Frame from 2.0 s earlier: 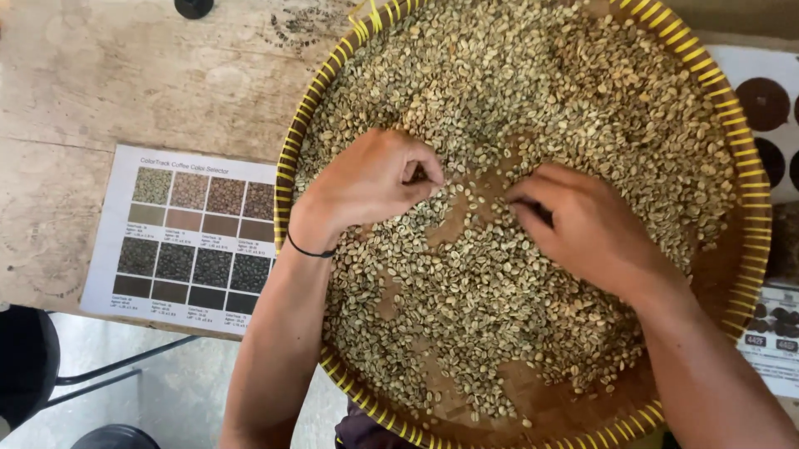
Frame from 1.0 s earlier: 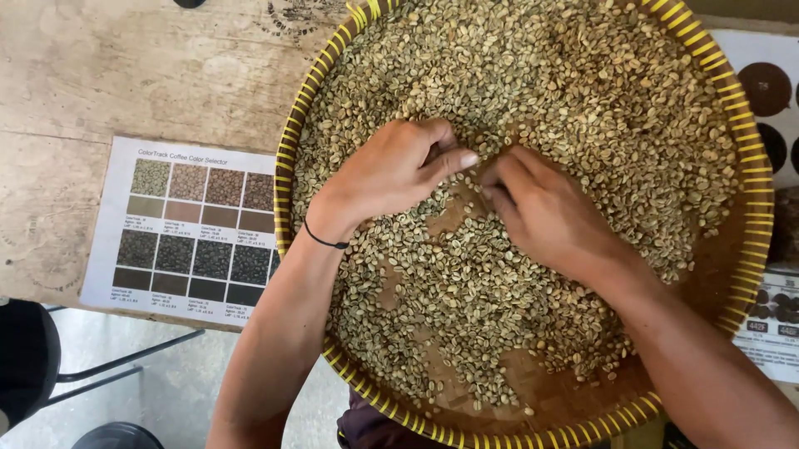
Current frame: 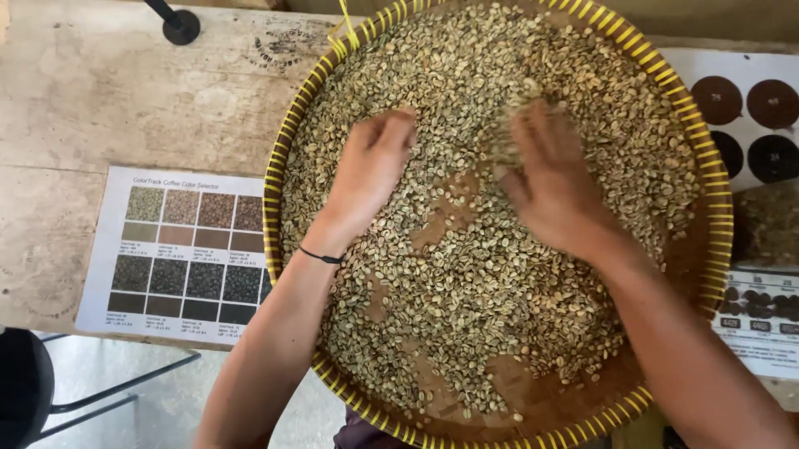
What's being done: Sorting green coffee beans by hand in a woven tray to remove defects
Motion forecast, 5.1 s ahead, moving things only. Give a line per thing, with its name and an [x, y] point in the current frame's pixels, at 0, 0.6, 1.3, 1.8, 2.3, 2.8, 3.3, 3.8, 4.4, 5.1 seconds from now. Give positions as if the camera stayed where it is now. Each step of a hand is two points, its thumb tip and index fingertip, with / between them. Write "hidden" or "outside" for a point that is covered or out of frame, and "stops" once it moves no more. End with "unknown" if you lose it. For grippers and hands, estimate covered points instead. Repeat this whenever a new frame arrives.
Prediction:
left hand: [410, 117]/[408, 158] [416, 137]/[424, 136] [454, 162]/[454, 160] [504, 140]/[506, 134] [514, 140]/[514, 138] [501, 177]/[494, 171] [512, 146]/[519, 140] [487, 153]/[485, 153] [508, 187]/[504, 180] [543, 227]/[545, 217]
right hand: [500, 172]/[517, 104] [476, 304]/[420, 287] [529, 158]/[529, 150] [571, 125]/[572, 127] [579, 127]/[578, 117] [574, 164]/[563, 167] [547, 151]/[544, 149] [519, 179]/[511, 178] [543, 157]/[529, 155] [596, 125]/[592, 120]

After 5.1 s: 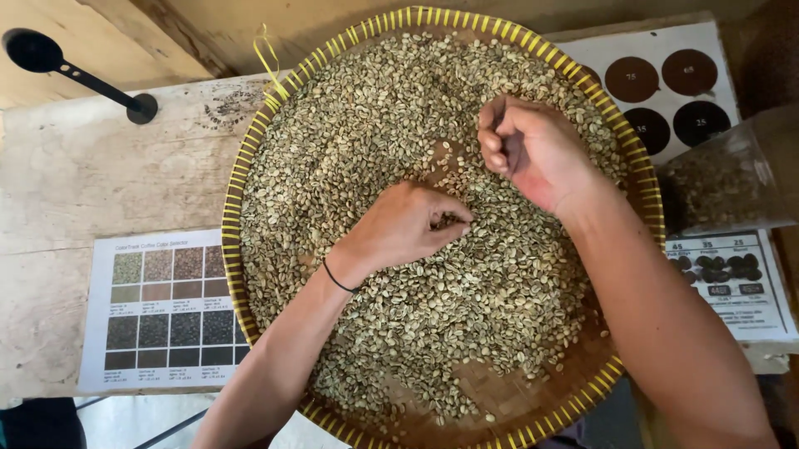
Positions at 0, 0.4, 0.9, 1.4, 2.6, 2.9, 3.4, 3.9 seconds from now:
left hand: [468, 229]/[472, 219] [416, 210]/[417, 208] [476, 235]/[481, 232] [400, 210]/[402, 205] [359, 137]/[361, 119] [407, 179]/[423, 155] [380, 188]/[381, 172] [376, 178]/[382, 174]
right hand: [494, 128]/[487, 125] [490, 153]/[492, 155] [484, 138]/[479, 149] [500, 185]/[500, 189] [463, 171]/[444, 164] [487, 136]/[482, 134] [463, 181]/[455, 164] [459, 168]/[444, 159]

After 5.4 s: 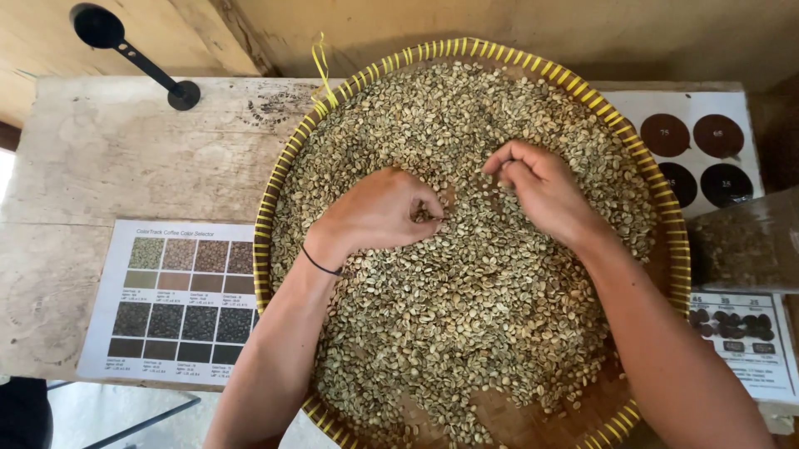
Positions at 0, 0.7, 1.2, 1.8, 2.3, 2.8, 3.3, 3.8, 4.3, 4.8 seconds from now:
left hand: [437, 223]/[443, 217] [423, 186]/[423, 191] [435, 200]/[437, 200] [449, 217]/[451, 216] [432, 203]/[434, 203] [460, 212]/[470, 204] [436, 208]/[448, 193] [438, 198]/[452, 189] [441, 191]/[447, 184] [434, 194]/[444, 189]
right hand: [514, 174]/[491, 178] [506, 168]/[487, 168] [480, 199]/[470, 194] [505, 182]/[493, 182] [475, 221]/[466, 218] [523, 179]/[508, 184] [507, 222]/[493, 220] [494, 193]/[484, 186] [477, 201]/[469, 195] [470, 212]/[464, 207]

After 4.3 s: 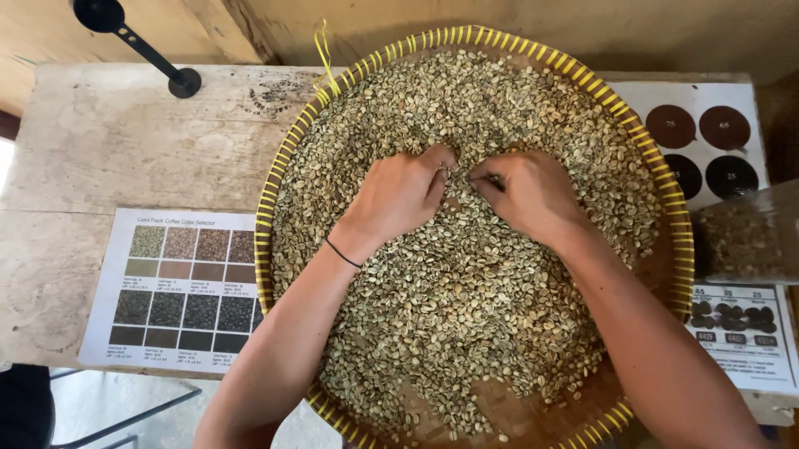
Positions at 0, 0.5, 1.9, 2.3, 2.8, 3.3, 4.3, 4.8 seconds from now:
left hand: [443, 180]/[449, 172] [436, 183]/[445, 178] [418, 188]/[415, 195] [432, 184]/[426, 192] [444, 187]/[446, 187] [437, 179]/[437, 181] [424, 137]/[426, 151] [428, 130]/[437, 141]
right hand: [479, 189]/[471, 184] [472, 201]/[466, 195] [510, 158]/[500, 175] [471, 195]/[468, 194] [509, 170]/[502, 162] [477, 180]/[472, 175] [515, 159]/[508, 152] [486, 175]/[481, 168]

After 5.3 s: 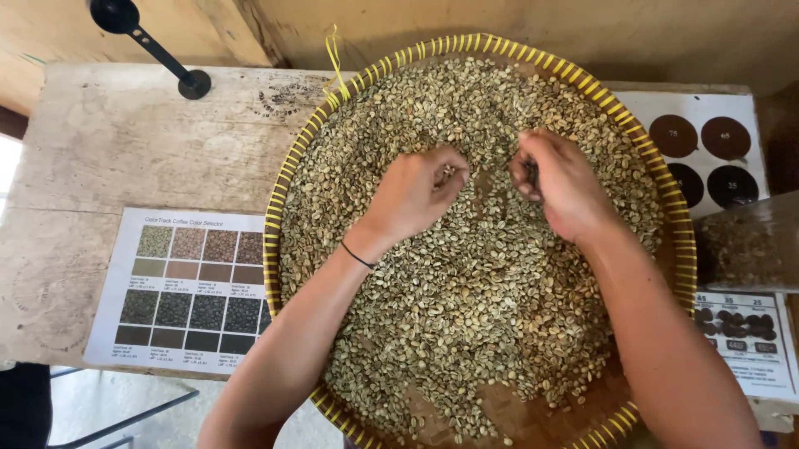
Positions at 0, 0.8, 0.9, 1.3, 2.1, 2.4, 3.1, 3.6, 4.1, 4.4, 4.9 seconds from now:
left hand: [466, 173]/[466, 175] [469, 198]/[460, 209] [470, 203]/[470, 205] [475, 202]/[470, 202] [434, 129]/[444, 142] [419, 136]/[433, 132] [436, 146]/[451, 147] [399, 131]/[396, 123] [511, 220]/[487, 247] [465, 216]/[458, 225] [416, 191]/[417, 188]
right hand: [528, 136]/[519, 157] [490, 197]/[489, 193] [492, 205]/[490, 197] [529, 168]/[513, 166] [494, 177]/[494, 170] [531, 152]/[529, 158] [500, 173]/[496, 164] [527, 145]/[524, 152] [531, 141]/[529, 145] [541, 164]/[525, 162] [504, 219]/[513, 213]

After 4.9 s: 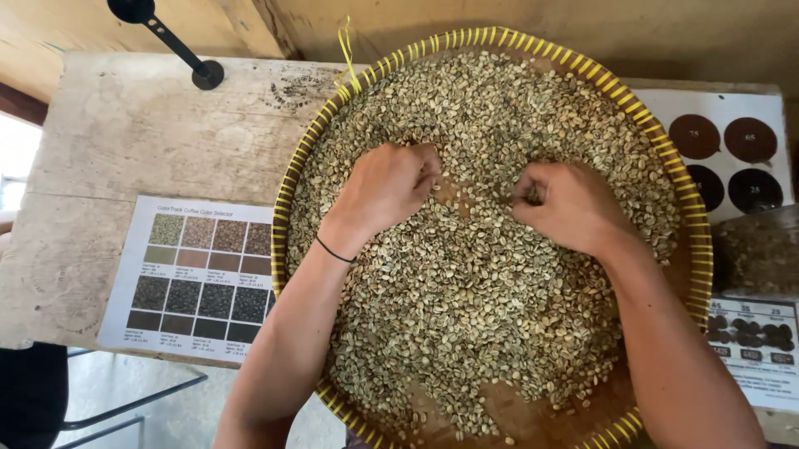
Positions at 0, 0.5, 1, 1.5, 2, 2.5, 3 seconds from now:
left hand: [427, 185]/[428, 182] [444, 215]/[449, 212] [438, 221]/[446, 216] [453, 192]/[452, 200] [478, 213]/[484, 229] [486, 252]/[493, 245] [466, 198]/[467, 205]
right hand: [516, 216]/[525, 210] [495, 202]/[489, 193] [489, 197]/[482, 192] [503, 191]/[494, 191] [545, 172]/[535, 170] [510, 255]/[504, 245] [502, 257]/[496, 240]

